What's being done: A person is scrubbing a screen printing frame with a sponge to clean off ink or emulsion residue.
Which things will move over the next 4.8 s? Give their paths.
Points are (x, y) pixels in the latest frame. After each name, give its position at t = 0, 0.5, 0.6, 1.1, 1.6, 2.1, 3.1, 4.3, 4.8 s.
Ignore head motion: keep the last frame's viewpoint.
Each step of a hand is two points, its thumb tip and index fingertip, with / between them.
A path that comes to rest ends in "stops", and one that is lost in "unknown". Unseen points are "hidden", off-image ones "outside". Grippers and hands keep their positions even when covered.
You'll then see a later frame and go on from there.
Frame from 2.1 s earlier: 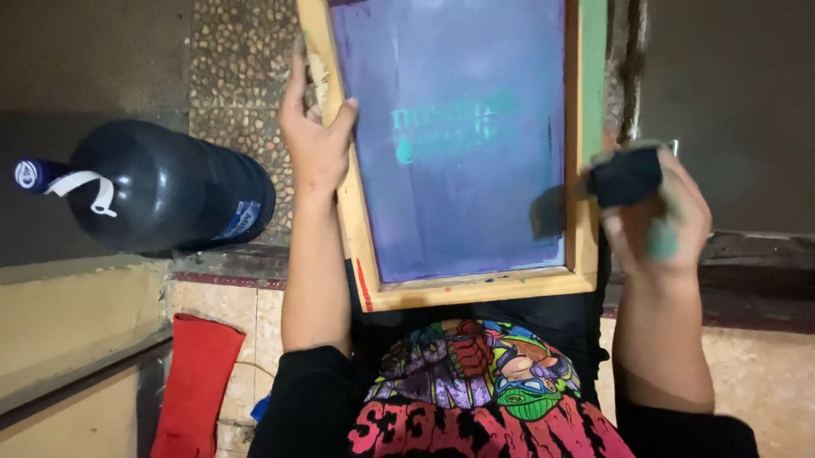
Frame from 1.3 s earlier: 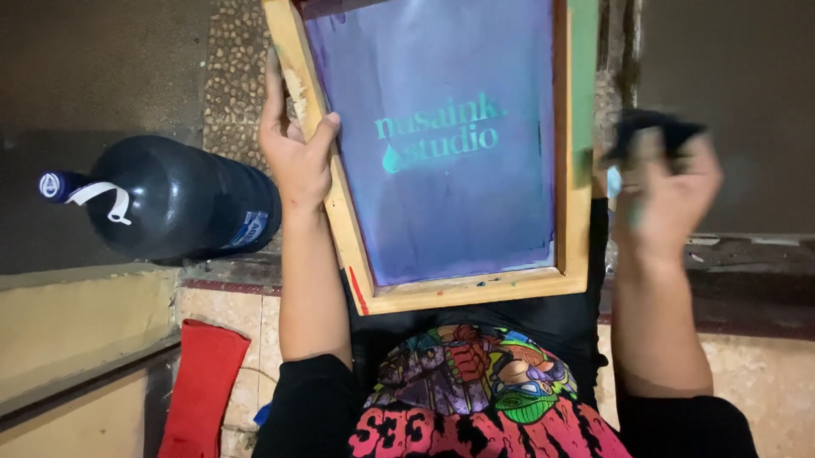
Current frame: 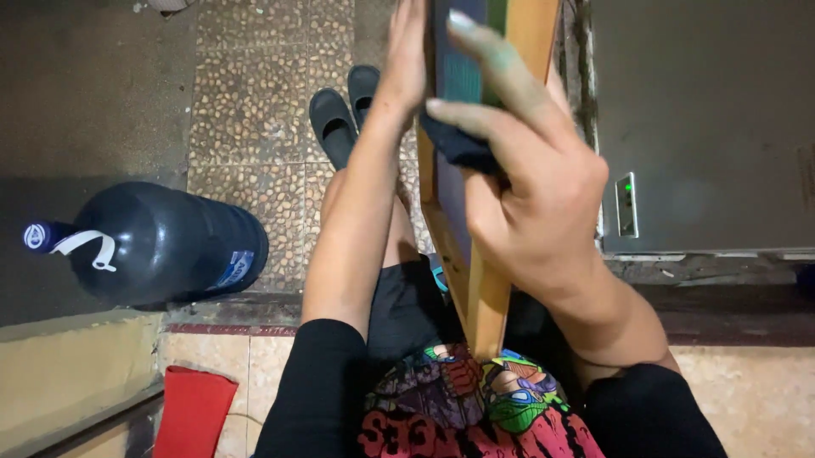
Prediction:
wooden screen printing frame with blue mesh: (478, 140) (427, 92) (417, 83) (412, 80) (438, 142) (430, 154) (415, 158) (425, 154) (404, 149)
black scrubbing cloth: (458, 142) (385, 135) (405, 135) (561, 65) (507, 74) (488, 101) (426, 112) (402, 143) (393, 143)
left hand: (417, 4)/outside outside unknown
right hand: (487, 143)/(435, 111) (408, 122)/(375, 96) (435, 136)/(396, 117) (561, 64)/(576, 26) (508, 75)/(515, 49) (505, 125)/(481, 93) (423, 144)/(415, 115) (404, 147)/(401, 146) (376, 161)/(387, 136)

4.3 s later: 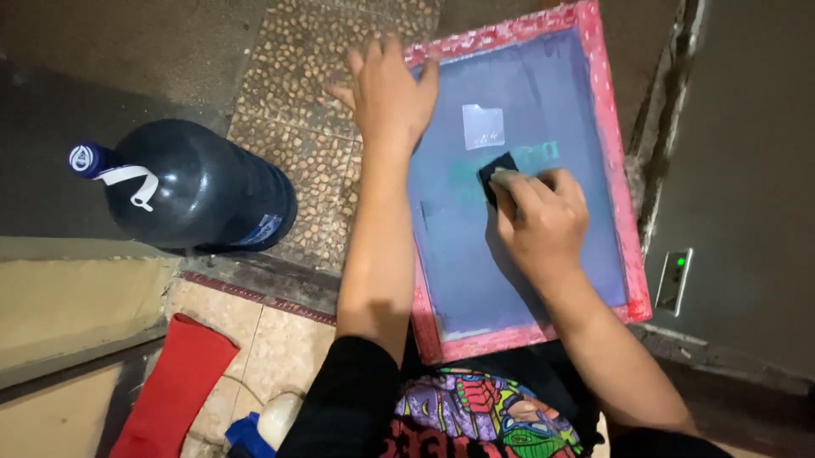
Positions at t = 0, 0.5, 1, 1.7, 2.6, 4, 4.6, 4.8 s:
wooden screen printing frame with blue mesh: (509, 188) (489, 178) (490, 183) (463, 193) (489, 187) (483, 184) (490, 184) (486, 191)
black scrubbing cloth: (498, 177) (487, 173) (483, 175) (455, 171) (496, 166) (469, 170) (479, 173) (471, 170)
left hand: (434, 51)/(403, 38) (417, 69)/(383, 42) (463, 128)/(426, 46) (432, 160)/(400, 79) (451, 192)/(451, 145) (440, 215)/(430, 178) (451, 216)/(434, 169) (449, 218)/(430, 170)
right hand: (497, 181)/(496, 180) (463, 187)/(482, 163) (465, 195)/(473, 167) (446, 185)/(450, 164) (487, 178)/(490, 164) (462, 188)/(460, 176) (463, 199)/(470, 155) (456, 198)/(449, 159)

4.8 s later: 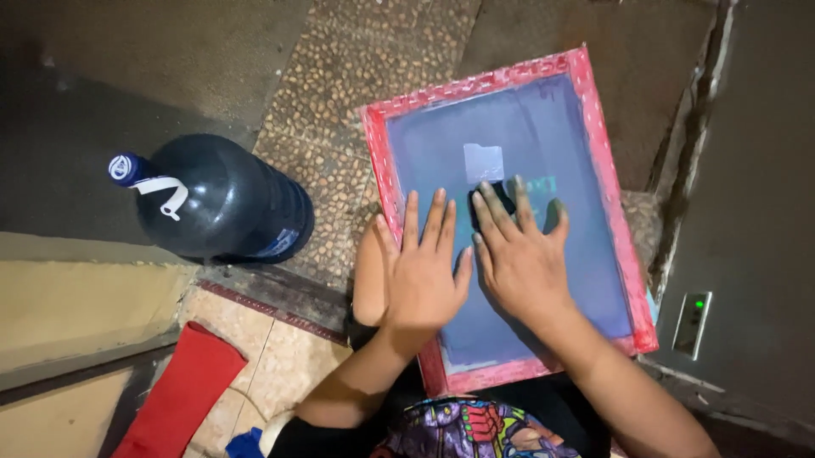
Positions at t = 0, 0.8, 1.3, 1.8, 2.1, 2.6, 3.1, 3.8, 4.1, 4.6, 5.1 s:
black scrubbing cloth: (493, 204) (536, 215) (517, 230) (577, 207) (570, 210) (540, 210) (505, 230) (527, 193) (480, 190) (469, 241) (478, 192)
left hand: (469, 248)/(453, 200) (477, 255)/(451, 202) (479, 259)/(454, 205) (481, 256)/(460, 204) (478, 255)/(456, 204) (475, 254)/(456, 205) (464, 251)/(445, 204) (455, 250)/(439, 207) (443, 255)/(430, 207) stops
right hand: (477, 230)/(472, 192) (503, 248)/(522, 204) (497, 253)/(509, 213) (525, 241)/(553, 194) (525, 244)/(550, 196) (491, 260)/(520, 204) (482, 253)/(496, 215) (502, 228)/(502, 193) (465, 226)/(460, 190) (462, 266)/(450, 229) (463, 231)/(456, 194)

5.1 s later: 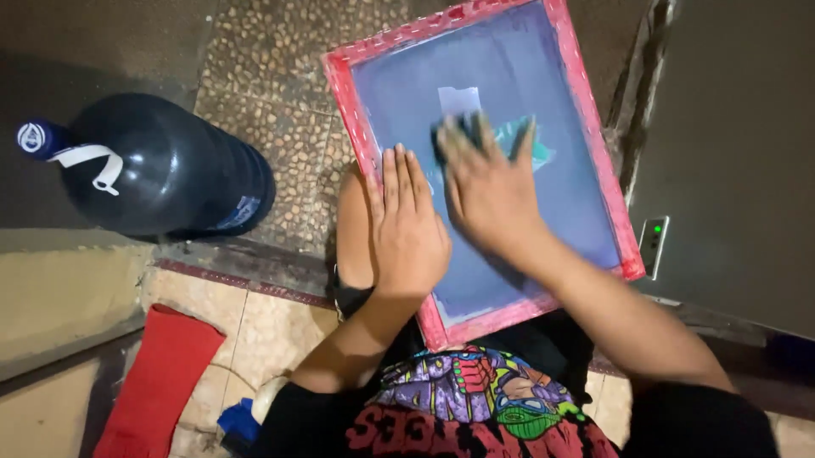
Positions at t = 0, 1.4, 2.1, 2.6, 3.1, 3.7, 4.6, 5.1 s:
black scrubbing cloth: (458, 137) (551, 139) (472, 160) (443, 161) (451, 201) (474, 192) (471, 151) (531, 130)
left hand: (423, 210)/(410, 157) (429, 199)/(420, 158) (429, 202)/(413, 159) (429, 207)/(411, 161) (426, 215)/(410, 159) (426, 209)/(412, 157) (437, 206)/(430, 164) (445, 206)/(435, 164)
right hand: (446, 180)/(435, 142) (477, 188)/(536, 133) (459, 183)/(461, 156) (433, 181)/(423, 153) (446, 217)/(432, 196) (469, 206)/(462, 183) (454, 173)/(458, 146) (506, 152)/(509, 117)

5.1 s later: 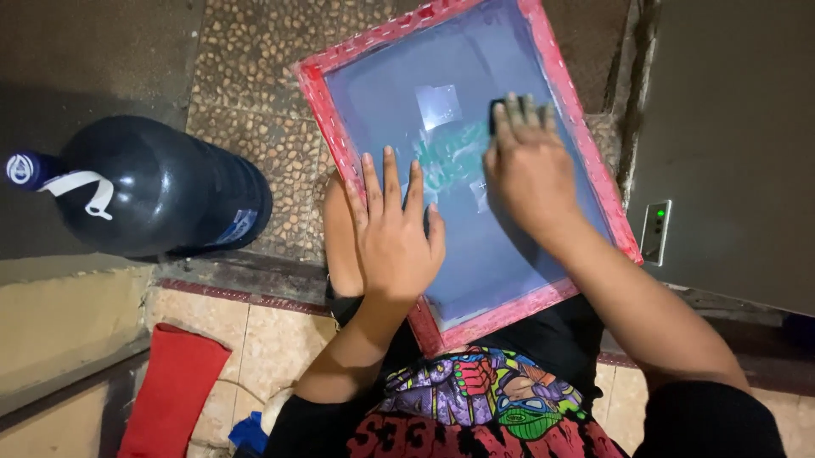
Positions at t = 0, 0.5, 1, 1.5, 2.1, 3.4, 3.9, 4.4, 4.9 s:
black scrubbing cloth: (513, 120) (529, 154) (474, 158) (457, 192) (421, 215) (557, 126) (482, 150) (461, 158) (435, 149)
left hand: (429, 205)/(416, 163) (443, 217)/(443, 183) (455, 228)/(461, 205) (451, 211)/(426, 183) (402, 205)/(408, 206) (436, 207)/(423, 182) (440, 205)/(426, 178) (429, 214)/(416, 171) (428, 218)/(408, 171)
right hand: (489, 144)/(490, 108) (504, 181)/(506, 159) (458, 185)/(447, 147) (473, 176)/(462, 168) (444, 224)/(441, 173) (555, 144)/(547, 118) (464, 191)/(447, 141) (453, 191)/(450, 156) (420, 202)/(413, 144)

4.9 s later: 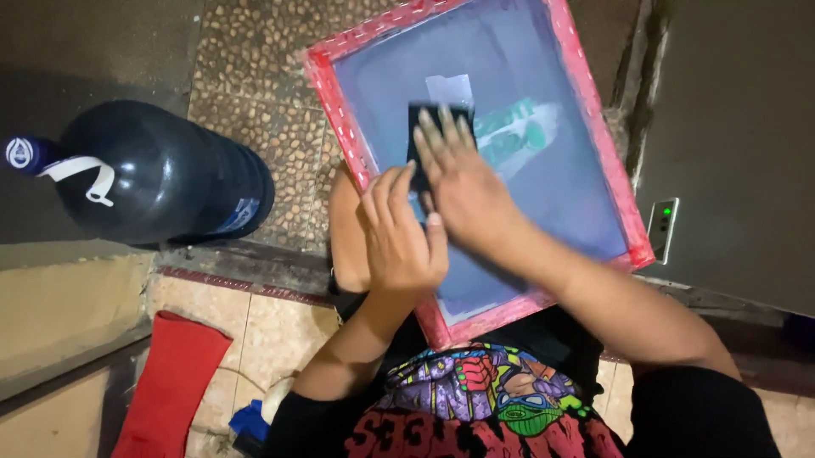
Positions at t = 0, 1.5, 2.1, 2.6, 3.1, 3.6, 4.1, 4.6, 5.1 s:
black scrubbing cloth: (441, 142) (522, 151) (491, 151) (527, 140) (498, 144) (519, 113) (426, 166) (406, 134) (423, 165)
right hand: (424, 196)/(418, 137) (497, 187)/(497, 142) (438, 199)/(452, 132) (499, 172)/(502, 141) (459, 187)/(471, 126) (452, 170)/(492, 107) (415, 217)/(406, 154) (391, 211)/(379, 133) (408, 234)/(395, 165)

